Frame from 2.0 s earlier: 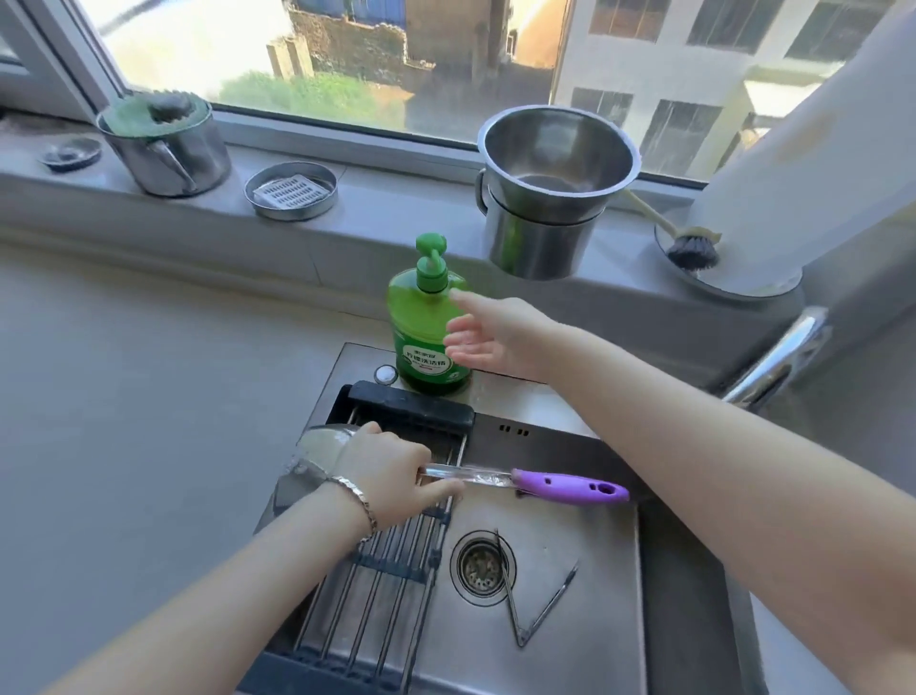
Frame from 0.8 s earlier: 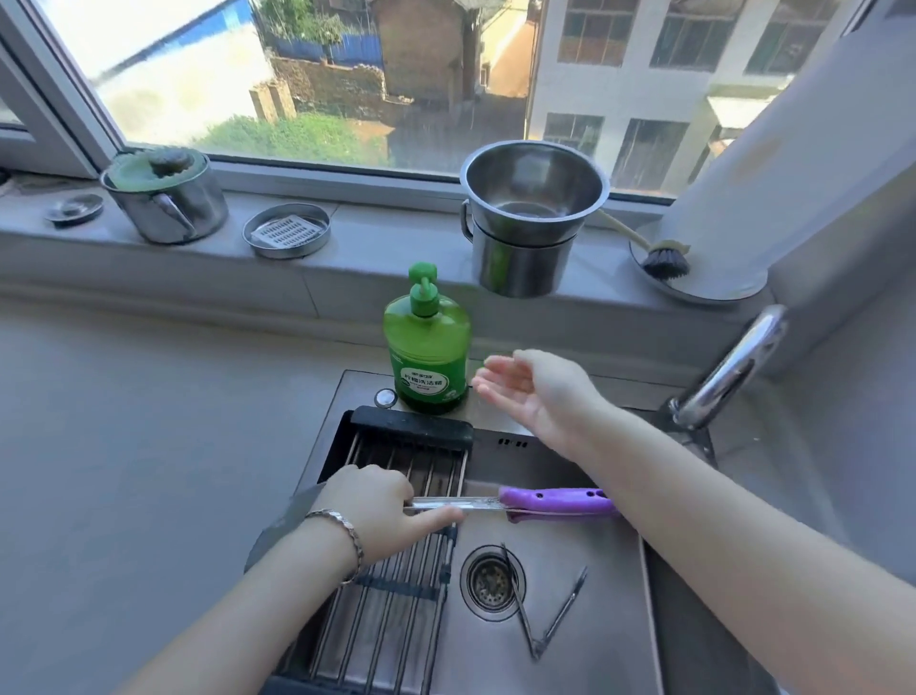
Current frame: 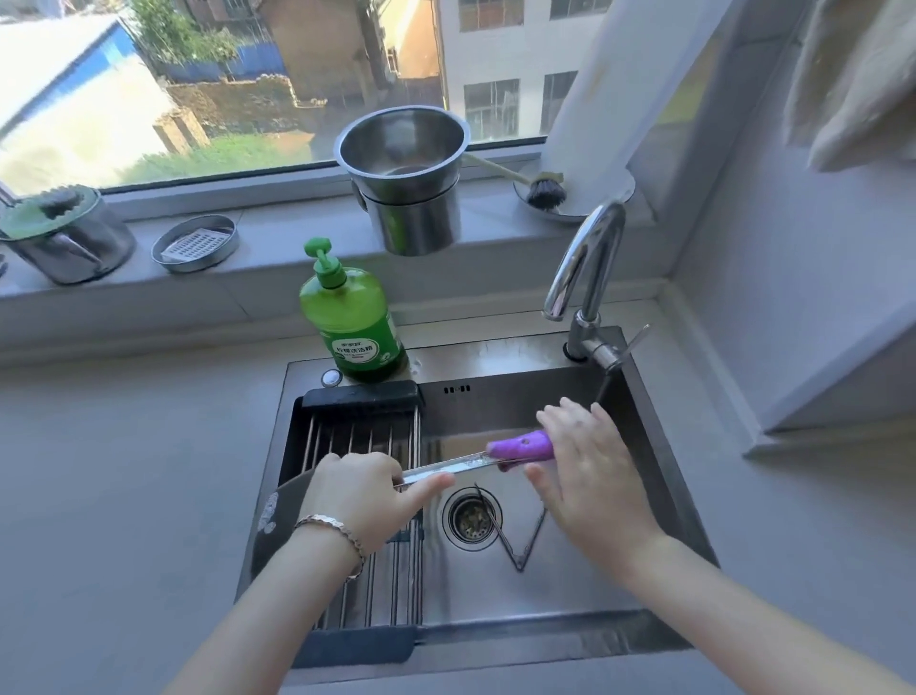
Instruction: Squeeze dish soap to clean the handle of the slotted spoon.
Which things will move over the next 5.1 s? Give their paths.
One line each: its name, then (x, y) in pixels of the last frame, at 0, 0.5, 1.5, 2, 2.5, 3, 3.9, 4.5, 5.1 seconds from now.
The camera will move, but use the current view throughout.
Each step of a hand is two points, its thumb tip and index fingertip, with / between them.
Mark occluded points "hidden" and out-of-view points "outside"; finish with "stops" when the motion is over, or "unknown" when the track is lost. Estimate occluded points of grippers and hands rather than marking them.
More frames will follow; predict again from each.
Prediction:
metal spatula with purple handle: (429, 471) (467, 462) (435, 475) (458, 500) (467, 501) (478, 516) (473, 503) (465, 506) (461, 526)
left hand: (454, 475)/(387, 507) (476, 481)/(412, 508) (447, 471)/(388, 498) (478, 496)/(407, 527) (471, 501)/(409, 541) (482, 521)/(412, 555) (472, 461)/(446, 513) (448, 472)/(430, 537) (455, 486)/(437, 546)
right hand: (526, 445)/(547, 425) (502, 486)/(516, 426) (543, 446)/(557, 440) (485, 522)/(519, 473) (512, 512)/(553, 442) (506, 502)/(533, 484) (524, 524)/(530, 481) (521, 513)/(525, 468) (573, 451)/(592, 504)

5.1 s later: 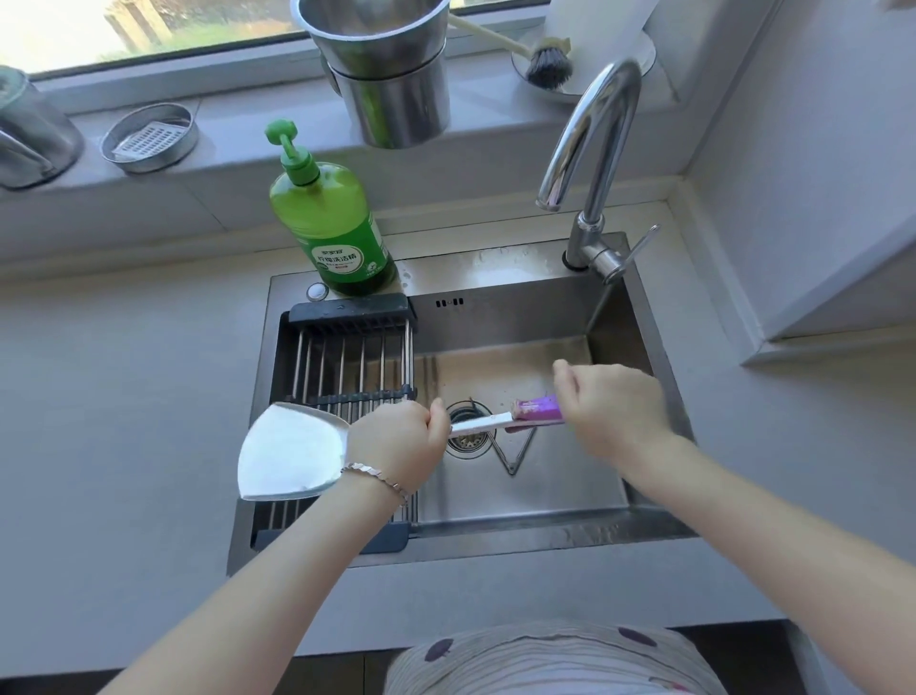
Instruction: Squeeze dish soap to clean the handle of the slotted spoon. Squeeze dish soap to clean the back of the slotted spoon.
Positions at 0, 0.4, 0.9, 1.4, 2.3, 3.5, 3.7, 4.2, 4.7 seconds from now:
metal spatula with purple handle: (447, 430) (461, 444) (454, 425) (454, 419) (420, 361) (373, 350) (378, 348) (387, 345) (385, 345)
left hand: (441, 392)/(422, 449) (450, 410)/(425, 453) (453, 382)/(427, 432) (451, 378)/(423, 428) (493, 389)/(496, 408) (345, 343)/(316, 370) (348, 344)/(320, 373) (355, 346)/(328, 374) (342, 347)/(319, 383)
right hand: (563, 355)/(580, 407) (530, 444)/(512, 431) (518, 436)/(524, 422) (516, 436)/(520, 417) (502, 468)/(506, 453) (271, 138)/(272, 166) (267, 130)/(273, 151) (264, 131)/(272, 151) (330, 175)/(311, 208)

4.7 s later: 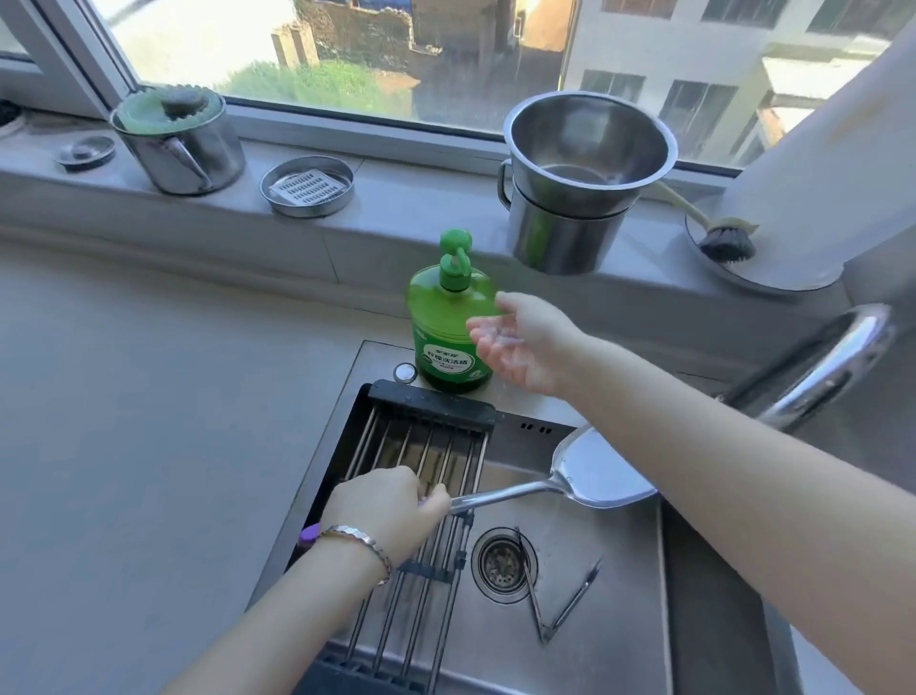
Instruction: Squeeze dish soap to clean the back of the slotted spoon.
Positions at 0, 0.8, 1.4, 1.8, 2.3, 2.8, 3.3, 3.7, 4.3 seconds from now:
metal spatula with purple handle: (491, 497) (609, 612) (627, 639) (657, 647) (611, 649) (612, 635) (566, 640) (566, 666) (555, 682)
left hand: (442, 480)/(406, 520) (537, 577)/(499, 620) (538, 642)/outside (547, 649)/outside (547, 611)/(493, 660) (521, 601)/(472, 671) (516, 607)/(464, 666) (522, 635)/(460, 678) (508, 644)/outside
right hand: (494, 300)/(467, 331) (639, 685)/(610, 526) (630, 685)/(623, 594) outside/(577, 639) outside/(606, 596) outside/(689, 563) outside/(733, 569) outside/(669, 588) outside/(641, 606)

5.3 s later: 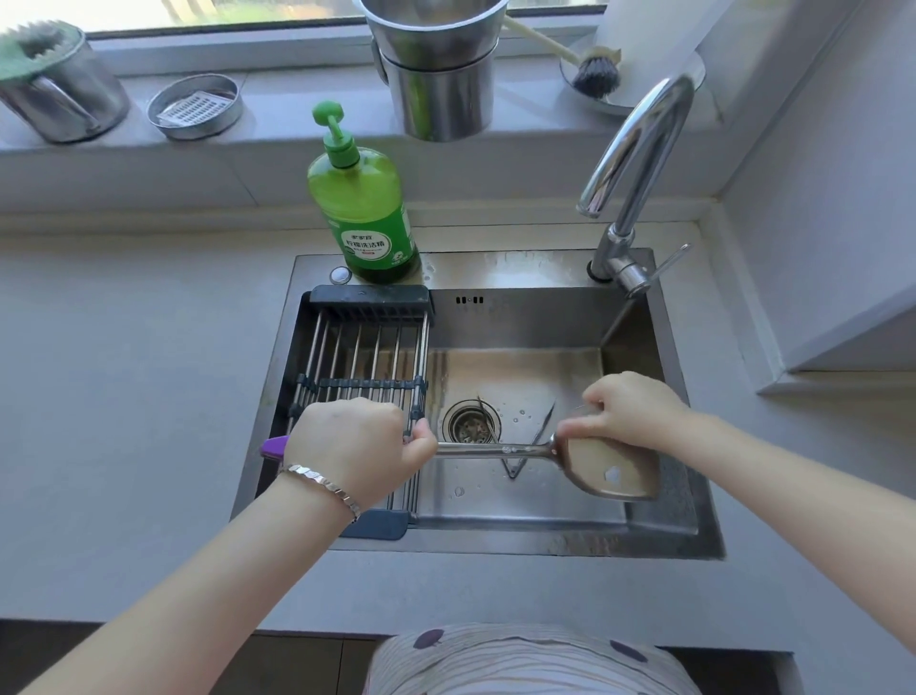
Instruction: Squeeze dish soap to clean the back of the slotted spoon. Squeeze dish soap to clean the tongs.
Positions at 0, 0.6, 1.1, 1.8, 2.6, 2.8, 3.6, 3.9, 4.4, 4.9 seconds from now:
metal spatula with purple handle: (465, 450) (456, 419) (467, 412) (453, 418) (437, 369) (435, 367) (484, 401) (501, 425) (505, 431) (497, 434)
metal tongs: (514, 444) (514, 444) (514, 444) (514, 444) (512, 437) (514, 436) (601, 409) (613, 407) (599, 420) (435, 321)
left hand: (421, 416)/(373, 453) (411, 394)/(377, 440) (425, 386)/(398, 429) (429, 389)/(390, 421) (419, 386)/(406, 379) (419, 393)/(409, 375) (463, 427)/(456, 417) (479, 444)/(477, 434) (491, 457)/(488, 454) (459, 347)/(458, 356)
right hand: (550, 429)/(609, 425) (554, 404)/(573, 398) (567, 388)/(587, 380) (590, 372)/(587, 405) (528, 468)/(530, 458) (521, 470)/(520, 461) (589, 424)/(599, 430) (604, 419)/(605, 423) (589, 428)/(587, 427) (466, 364)/(474, 353)

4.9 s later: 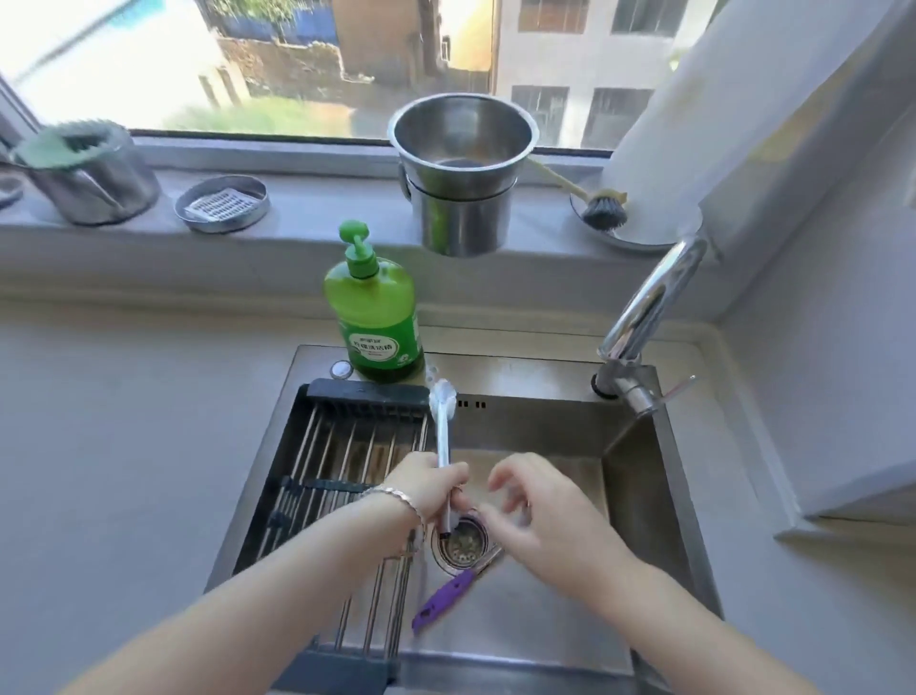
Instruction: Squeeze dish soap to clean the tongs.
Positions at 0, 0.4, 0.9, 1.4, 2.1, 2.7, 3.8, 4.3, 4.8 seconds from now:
metal tongs: (444, 451) (389, 385) (378, 377) (359, 394) (459, 444) (473, 519) (468, 519) (472, 525) (477, 539)
left hand: (464, 473)/(463, 486) (392, 417)/(399, 417) (387, 403)/(388, 419) (374, 421)/(377, 429) (430, 495)/(441, 497) (473, 533)/(453, 538) (451, 586)/(488, 523) (431, 598)/(493, 545) (453, 566)/(481, 536)
right hand: (475, 507)/(485, 496) (366, 242)/(378, 282) (345, 232)/(341, 246) (344, 226)/(340, 254) (380, 575)/(415, 454) (434, 579)/(465, 473) (443, 555)/(451, 475) (420, 675)/(439, 517) (435, 641)/(456, 499)

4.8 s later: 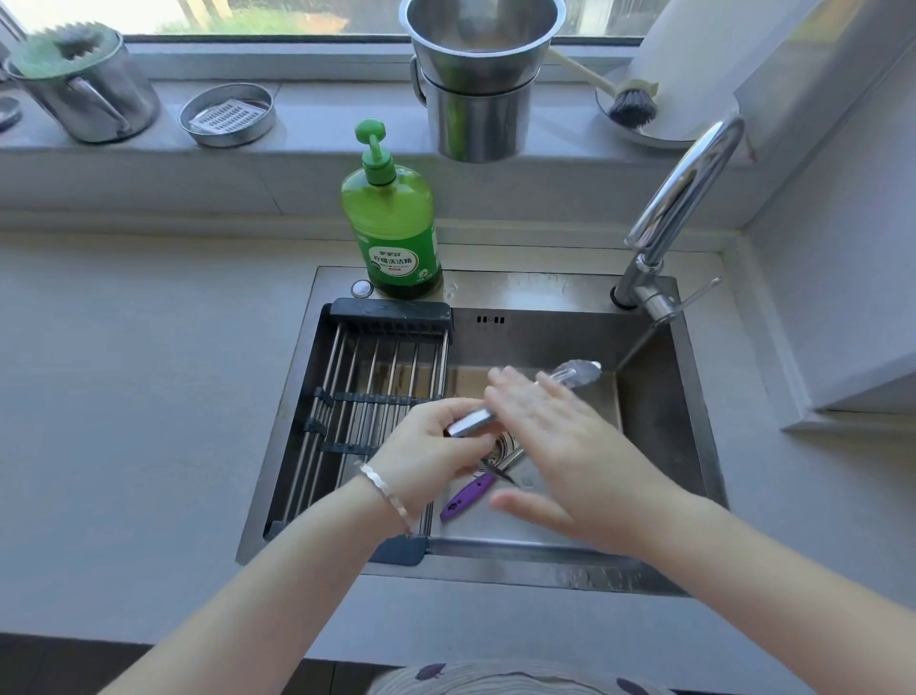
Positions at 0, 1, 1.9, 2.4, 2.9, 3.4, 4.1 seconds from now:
metal tongs: (515, 401) (519, 411) (505, 403) (514, 412) (502, 395) (515, 392) (418, 360)
left hand: (488, 440)/(513, 415) (488, 439)/(501, 406) (491, 469)/(497, 459) (488, 456)/(482, 450) (484, 451)/(482, 434) (496, 458)/(497, 455) (427, 391)/(430, 396)
right hand: (478, 488)/(488, 384) (545, 447)/(548, 370) (622, 398)/(618, 373) (573, 473)/(560, 427) (588, 421)/(594, 381) (474, 518)/(485, 433) (472, 292)/(469, 317)

